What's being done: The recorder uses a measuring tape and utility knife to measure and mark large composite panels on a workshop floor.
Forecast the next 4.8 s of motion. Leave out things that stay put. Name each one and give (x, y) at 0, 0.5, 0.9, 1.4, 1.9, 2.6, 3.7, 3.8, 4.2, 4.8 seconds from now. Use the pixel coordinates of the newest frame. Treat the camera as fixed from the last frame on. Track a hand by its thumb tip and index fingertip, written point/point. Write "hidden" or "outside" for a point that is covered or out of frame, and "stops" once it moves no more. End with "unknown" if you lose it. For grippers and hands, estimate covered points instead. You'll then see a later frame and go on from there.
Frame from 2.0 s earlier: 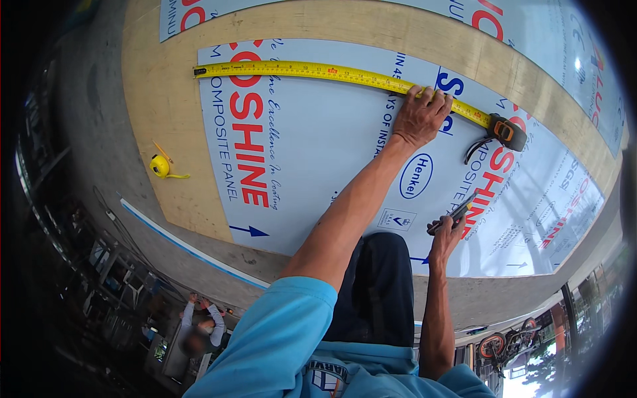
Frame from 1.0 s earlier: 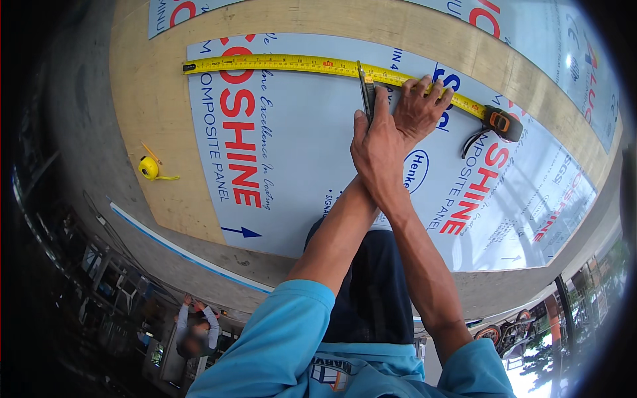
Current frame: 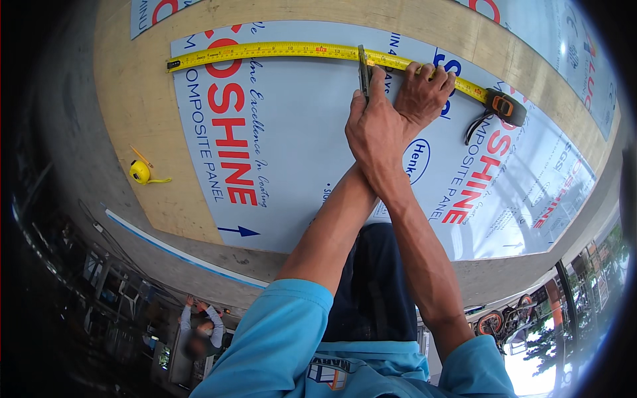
black and orange tape measure: (505, 107) (504, 107) (503, 106) (507, 103) (510, 106) (512, 102) (514, 107) (511, 106) (511, 106) (500, 125)
utility knife: (364, 76) (363, 75) (361, 74) (360, 61) (362, 65) (364, 63) (522, 198) (516, 189) stops
left hand: (442, 86)/(449, 73) (438, 84)/(451, 73) (443, 85)/(450, 72) (438, 84)/(452, 74) (437, 90)/(450, 79) (437, 87)/(453, 76) (437, 85)/(451, 76) (432, 84)/(446, 75) (431, 83)/(447, 74) (408, 73)/(423, 62)
right hand: (359, 95)/(381, 71) (359, 93)/(380, 71) (355, 94)/(377, 72) (345, 98)/(370, 66) (354, 99)/(374, 65) (352, 92)/(368, 59) (512, 198)/(529, 203) (507, 185)/(524, 189) (495, 94)/(511, 93) (483, 98)/(499, 94)

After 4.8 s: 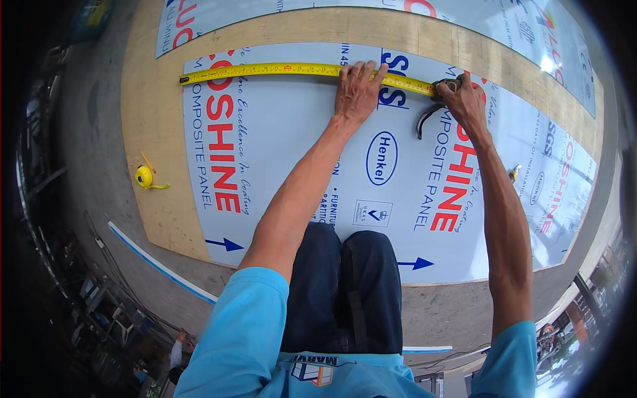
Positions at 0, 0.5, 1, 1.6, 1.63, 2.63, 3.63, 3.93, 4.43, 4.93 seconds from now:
black and orange tape measure: (448, 90) (420, 281) (440, 276) (422, 286) (419, 283) (418, 292) stops
long blue and white straightedge: (199, 293) (199, 293) (199, 293) (209, 277) (210, 281) (160, 296) (220, 191) (229, 141) (298, 111) (294, 99)
left hand: (370, 81)/(380, 68) (272, 243)/(272, 232) (245, 262)/(227, 252) (263, 300)/(255, 302) (262, 298)/(254, 300) (207, 317)/(191, 311) (251, 263)/(232, 248) (255, 221)/(236, 207) (308, 81)/(277, 72) (284, 48)/(269, 28)
right hand: (441, 88)/(459, 85) (413, 249)/(432, 235) (443, 251)/(456, 246) (416, 260)/(442, 264) (415, 260)/(440, 263) (399, 260)/(426, 251) (391, 267)/(412, 254) (438, 183)/(461, 173) (447, 118)/(464, 109) (448, 130)/(464, 120)

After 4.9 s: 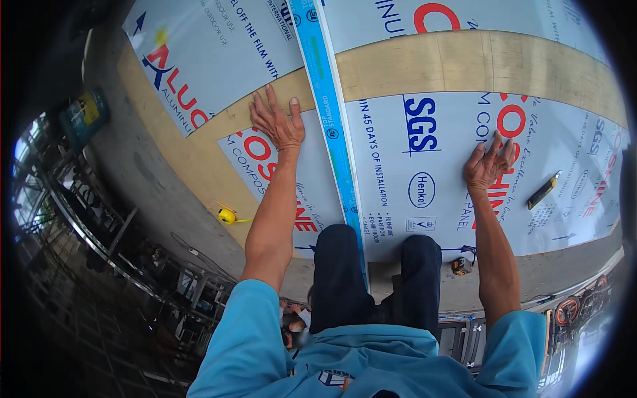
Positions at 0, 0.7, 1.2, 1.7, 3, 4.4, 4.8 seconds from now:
long blue and white straightedge: (333, 134) (333, 134) (333, 134) (333, 134) (342, 164) (345, 164) (339, 134)
left hand: (296, 100)/(268, 86) (291, 99)/(262, 86) (287, 90)/(257, 78) (297, 88)/(273, 64) (338, 121)/(304, 80) (342, 124)/(310, 83) (348, 140)/(305, 98)
right hand: (481, 144)/(498, 130) (478, 143)/(498, 131) (483, 134)/(504, 126) (468, 169)/(483, 156) (369, 261)/(383, 258) stops

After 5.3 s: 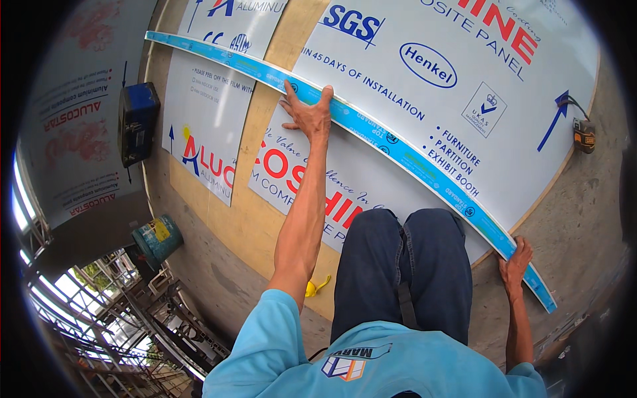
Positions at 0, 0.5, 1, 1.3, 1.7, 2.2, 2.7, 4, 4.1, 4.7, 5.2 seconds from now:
long blue and white straightedge: (358, 124) (356, 124) (357, 125) (356, 123) (363, 122) (396, 147) (380, 151) (380, 150) (381, 151) (380, 160) (380, 164)
left hand: (333, 92)/(286, 86) (333, 91)/(286, 86) (331, 92)/(285, 88) (331, 90)/(284, 86) (337, 87)/(293, 81) (324, 81)/(282, 78) (315, 82)/(275, 79) (314, 82)/(274, 79) (314, 83)/(274, 80) (317, 86)/(275, 84) (316, 89)/(275, 85)
right hand: (503, 255)/(519, 237) (502, 254)/(518, 237) (504, 257)/(518, 238) (503, 255)/(518, 237) (504, 257)/(521, 240) (495, 251)/(517, 235) (493, 252)/(512, 237) (493, 252)/(512, 238) (493, 253)/(512, 238) (499, 249)/(506, 239) (497, 252)/(504, 241)

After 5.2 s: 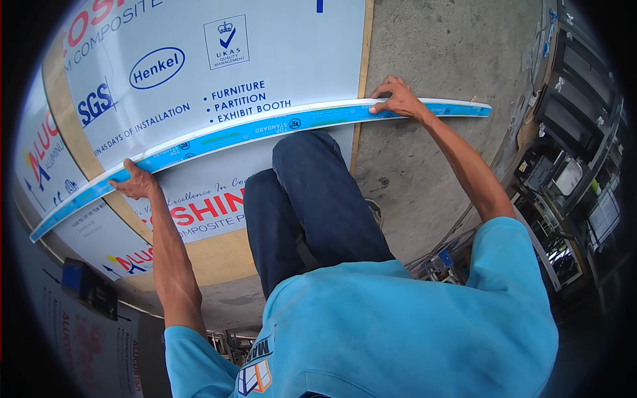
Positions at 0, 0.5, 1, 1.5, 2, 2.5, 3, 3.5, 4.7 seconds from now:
long blue and white straightedge: (219, 138) (221, 140) (219, 136) (217, 137) (216, 138) (216, 137) (208, 143) (168, 156) (170, 155)
left hand: (127, 159)/(110, 184) (128, 158)/(111, 182) (125, 157)/(107, 182) (123, 158)/(107, 183) (123, 159)/(107, 183) (123, 160)/(107, 184) (119, 166)/(105, 190) (129, 156)/(110, 182) (109, 172)/(113, 182)

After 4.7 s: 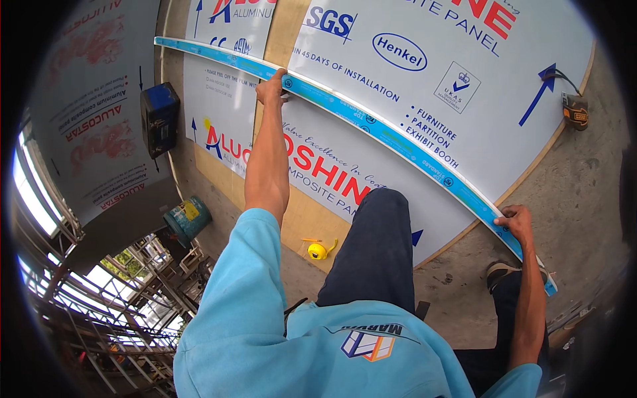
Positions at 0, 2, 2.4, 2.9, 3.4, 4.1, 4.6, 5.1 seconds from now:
long blue and white straightedge: (350, 112) (347, 111) (374, 129) (375, 128) (373, 129) (389, 134) (388, 134) (388, 143)
left hand: (287, 71)/(280, 81) (285, 71)/(267, 74) (272, 74)/(265, 74) (281, 77)/(271, 78) (285, 78)/(274, 78) (264, 71)/(257, 73) (264, 70)/(258, 71) (275, 78)/(264, 79)
right hand: (498, 224)/(504, 217) (499, 223)/(504, 216) (493, 219)/(502, 211) (493, 217)/(503, 204) (486, 215)/(495, 223) (491, 206)/(491, 211) (491, 209)/(491, 215) (491, 216)/(479, 227)

